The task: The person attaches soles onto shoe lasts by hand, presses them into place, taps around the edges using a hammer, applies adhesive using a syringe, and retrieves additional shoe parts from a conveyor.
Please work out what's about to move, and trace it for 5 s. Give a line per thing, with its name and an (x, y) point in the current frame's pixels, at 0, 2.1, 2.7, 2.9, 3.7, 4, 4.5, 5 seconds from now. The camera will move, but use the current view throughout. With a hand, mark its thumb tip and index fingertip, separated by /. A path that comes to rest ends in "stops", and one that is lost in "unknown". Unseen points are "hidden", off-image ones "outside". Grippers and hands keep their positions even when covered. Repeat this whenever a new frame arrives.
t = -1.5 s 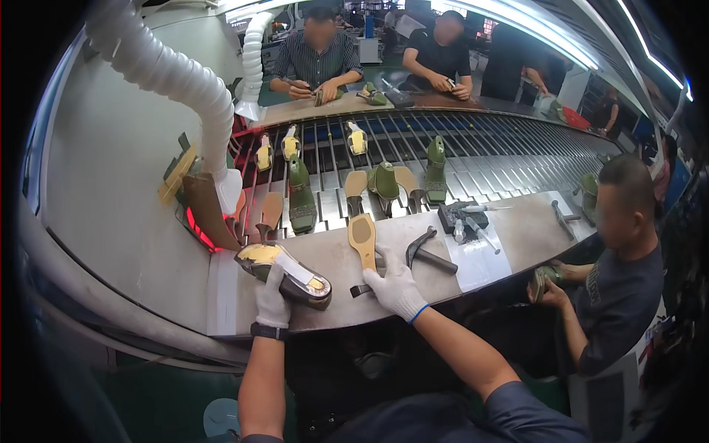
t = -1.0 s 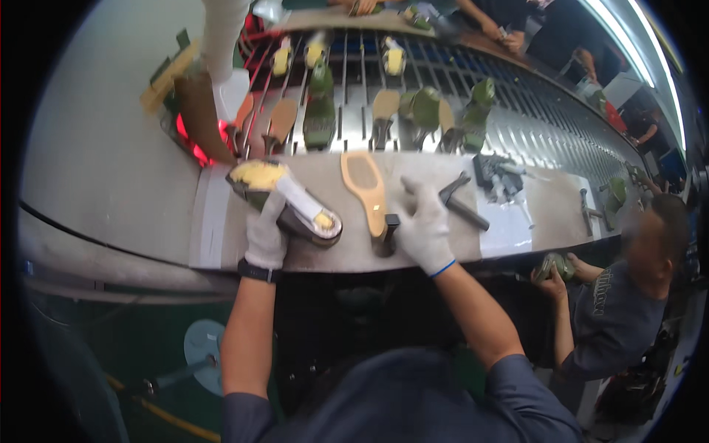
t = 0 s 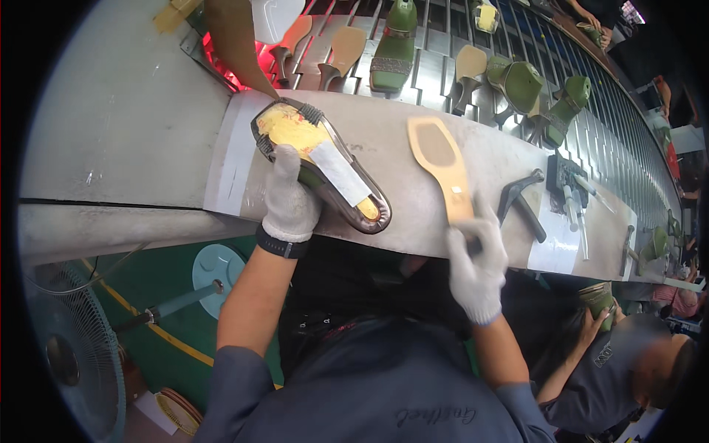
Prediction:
green shoe last with sandal upper: (319, 164) (419, 177) (406, 205) (402, 204) (388, 200) (384, 188) (378, 177) (383, 187)
tan sole with metallic high heel: (448, 177) (454, 258) (417, 253) (414, 252) (412, 263) (408, 262) (437, 198) (450, 182)
left hand: (269, 146)/(312, 121) (431, 182)/(426, 113) (434, 278)/(437, 174) (426, 283)/(432, 175) (392, 223)/(425, 181) (362, 168)/(429, 180) (344, 68)/(420, 87) (402, 110)/(427, 73)
right hand: (454, 232)/(459, 222) (460, 271)/(427, 245) (420, 272)/(390, 270) (416, 273)/(388, 271) (408, 269)/(382, 269) (408, 262)/(383, 261) (449, 173)/(414, 184) (458, 145)/(427, 152)

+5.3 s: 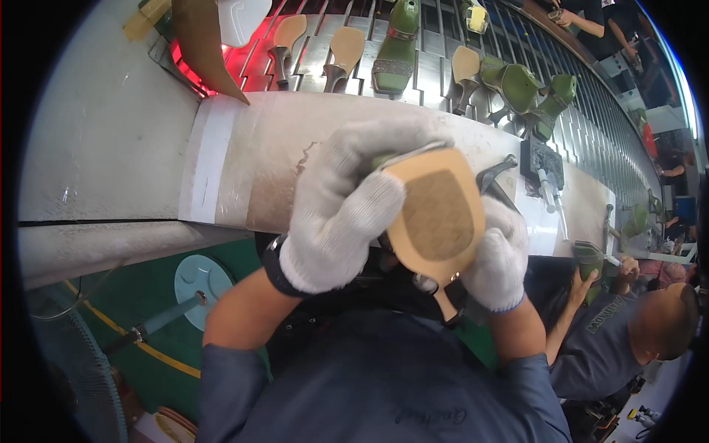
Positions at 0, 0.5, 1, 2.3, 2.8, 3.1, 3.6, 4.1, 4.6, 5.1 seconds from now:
green shoe last with sandal upper: (404, 161) (386, 225) (340, 218) (332, 198) (324, 196) (312, 198) (313, 210) (313, 208) (331, 194) (303, 237)
tan sole with metallic high heel: (435, 221) (378, 272) (321, 266) (357, 193) (339, 214) (328, 211) (328, 209) (332, 206) (347, 188) (319, 237)
left hand: (388, 177)/(412, 132) (330, 234)/(346, 199) (275, 193)/(271, 188) (316, 119)/(334, 116) (278, 127)/(343, 139) (268, 134)/(338, 138) (306, 114)/(337, 130) (319, 106)/(337, 117) (338, 111)/(352, 105) (312, 137)/(337, 148)
right hand: (471, 224)/(442, 214) (403, 278)/(399, 268) (352, 286)/(354, 276) (396, 226)/(406, 196) (358, 223)/(339, 189) (359, 221)/(327, 179) (339, 179)/(318, 157) (324, 143)/(333, 129) (344, 123)/(359, 127) (329, 199)/(317, 160)

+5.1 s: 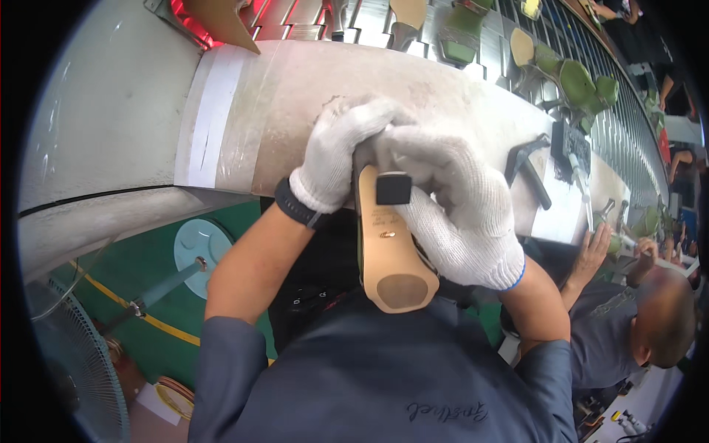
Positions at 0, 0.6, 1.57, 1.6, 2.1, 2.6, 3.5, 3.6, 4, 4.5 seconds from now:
green shoe last with sandal upper: (363, 227) (426, 275) (398, 272) (399, 272) (411, 278) (396, 243) (412, 174) (411, 173) (413, 179) (420, 179)
tan sole with metallic high heel: (390, 230) (430, 287) (408, 275) (408, 276) (388, 276) (419, 245) (441, 162) (440, 162) (444, 168) (449, 170)
left hand: (383, 107)/(409, 123) (417, 164)/(439, 180) (437, 151)/(457, 193) (437, 150)/(456, 192) (364, 154)/(407, 188) (434, 134)/(442, 147) (434, 71)/(449, 78) (434, 73)/(448, 76) (436, 93)/(443, 70) (452, 75)/(456, 82)
right hand: (407, 186)/(400, 139) (493, 320)/(476, 245) (488, 337)/(432, 293) (463, 336)/(421, 290) (465, 209)/(451, 209) (432, 213)/(437, 230) (428, 137)/(446, 158) (429, 134)/(442, 154) (433, 145)/(438, 135) (433, 142)/(437, 128)

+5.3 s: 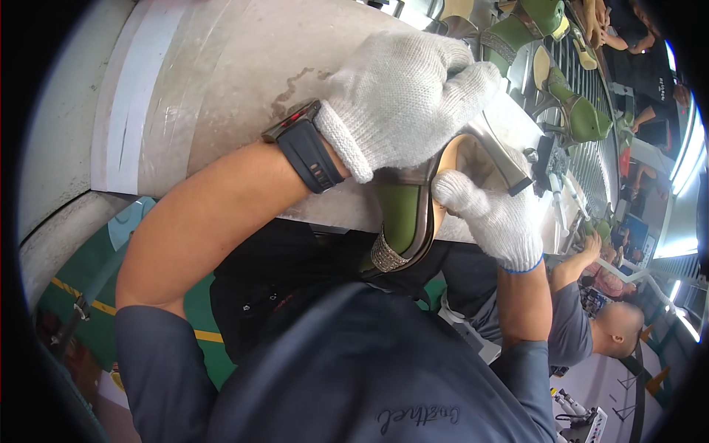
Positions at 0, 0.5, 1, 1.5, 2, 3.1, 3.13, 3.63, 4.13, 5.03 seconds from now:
green shoe last with sandal upper: (404, 194) (406, 191) (399, 154) (391, 159) (402, 208) (368, 273) (368, 275) (372, 279) (404, 167) (405, 152)
tan sole with metallic high heel: (443, 172) (442, 189) (388, 197) (383, 207) (417, 238) (402, 286) (403, 288) (402, 294) (413, 199) (398, 207)
dark cobbler's hammer: (531, 157) (531, 157) (531, 157) (531, 157) (531, 157) (531, 157) (531, 157) (531, 157) (531, 157) (494, 195)
left hand: (478, 75)/(469, 71) (483, 88)/(476, 80) (358, 185)/(339, 74) (356, 224)/(371, 142) (375, 282)/(371, 216) (395, 297)/(375, 251) (393, 296)/(375, 251) (386, 289)/(375, 249) (398, 206)/(414, 118) (413, 178)/(410, 119)
right hand: (424, 184)/(441, 128) (425, 131)/(423, 117) (409, 229)/(457, 150) (386, 214)/(428, 124) (402, 250)/(378, 215) (363, 312)/(350, 290) (365, 316)/(349, 292) (378, 332)/(350, 297) (364, 231)/(347, 223) (489, 192)/(498, 162)

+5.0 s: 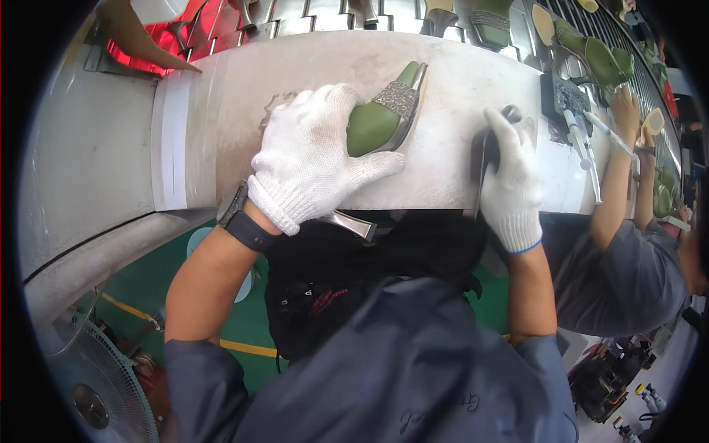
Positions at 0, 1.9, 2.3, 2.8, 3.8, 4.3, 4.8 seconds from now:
green shoe last with sandal upper: (366, 133) (391, 132) (387, 137) (362, 141) (358, 147) (358, 133) (393, 127)
tan sole with metallic high heel: (377, 183) (390, 166) (376, 182) (365, 177) (359, 180) (350, 186) (356, 223)
dark cobbler's hammer: (487, 150) (472, 172) (421, 224) (421, 231) (423, 231) (426, 217) (490, 94)
left hand: (384, 153)/(358, 104) (392, 156)/(398, 66) (396, 154)/(397, 71) (357, 137)/(364, 96) (355, 126)/(361, 99) (366, 142)/(359, 86) (404, 150)/(391, 83)
right hand: (495, 153)/(487, 116) (430, 158)/(428, 124) (389, 194)/(397, 164) (393, 202)/(397, 172) (383, 214)/(387, 180) (388, 199)/(391, 168) (448, 77)/(436, 69)

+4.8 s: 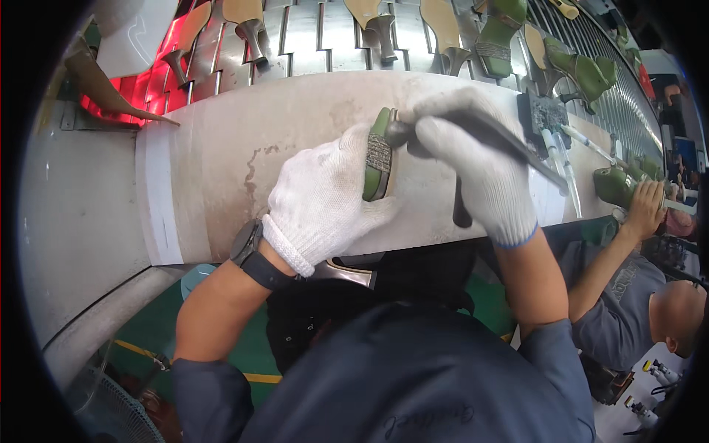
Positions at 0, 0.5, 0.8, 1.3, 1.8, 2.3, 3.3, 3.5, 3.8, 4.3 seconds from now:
green shoe last with sandal upper: (377, 172) (357, 200) (349, 241) (333, 270) (288, 204) (286, 205) (283, 202) (290, 201) (290, 200) (300, 198)
tan sole with metallic high heel: (349, 269) (391, 206) (428, 224) (429, 315) (336, 197) (327, 192) (325, 188) (330, 187) stops
dark cobbler's hammer: (471, 138) (457, 157) (545, 338) (562, 325) (430, 263) (421, 233) (422, 260) (423, 220) (397, 162) (368, 123)
left hand: (389, 194)/(371, 127) (407, 213)/(400, 86) (439, 231)/(453, 146) (426, 281)/(445, 235) (346, 229)/(324, 208) (370, 249)/(329, 211) (338, 234)/(328, 220) (340, 237)/(329, 225) (350, 240)/(338, 231) (359, 242)/(343, 235)
right hand: (429, 124)/(416, 114) (432, 137)/(421, 129) (501, 357)/(531, 288) (503, 365)/(514, 295) (400, 259)/(393, 242) (403, 243)/(394, 214) (391, 273)/(388, 245) (395, 229)/(389, 205) (370, 177)/(357, 165) (332, 158)/(337, 147)

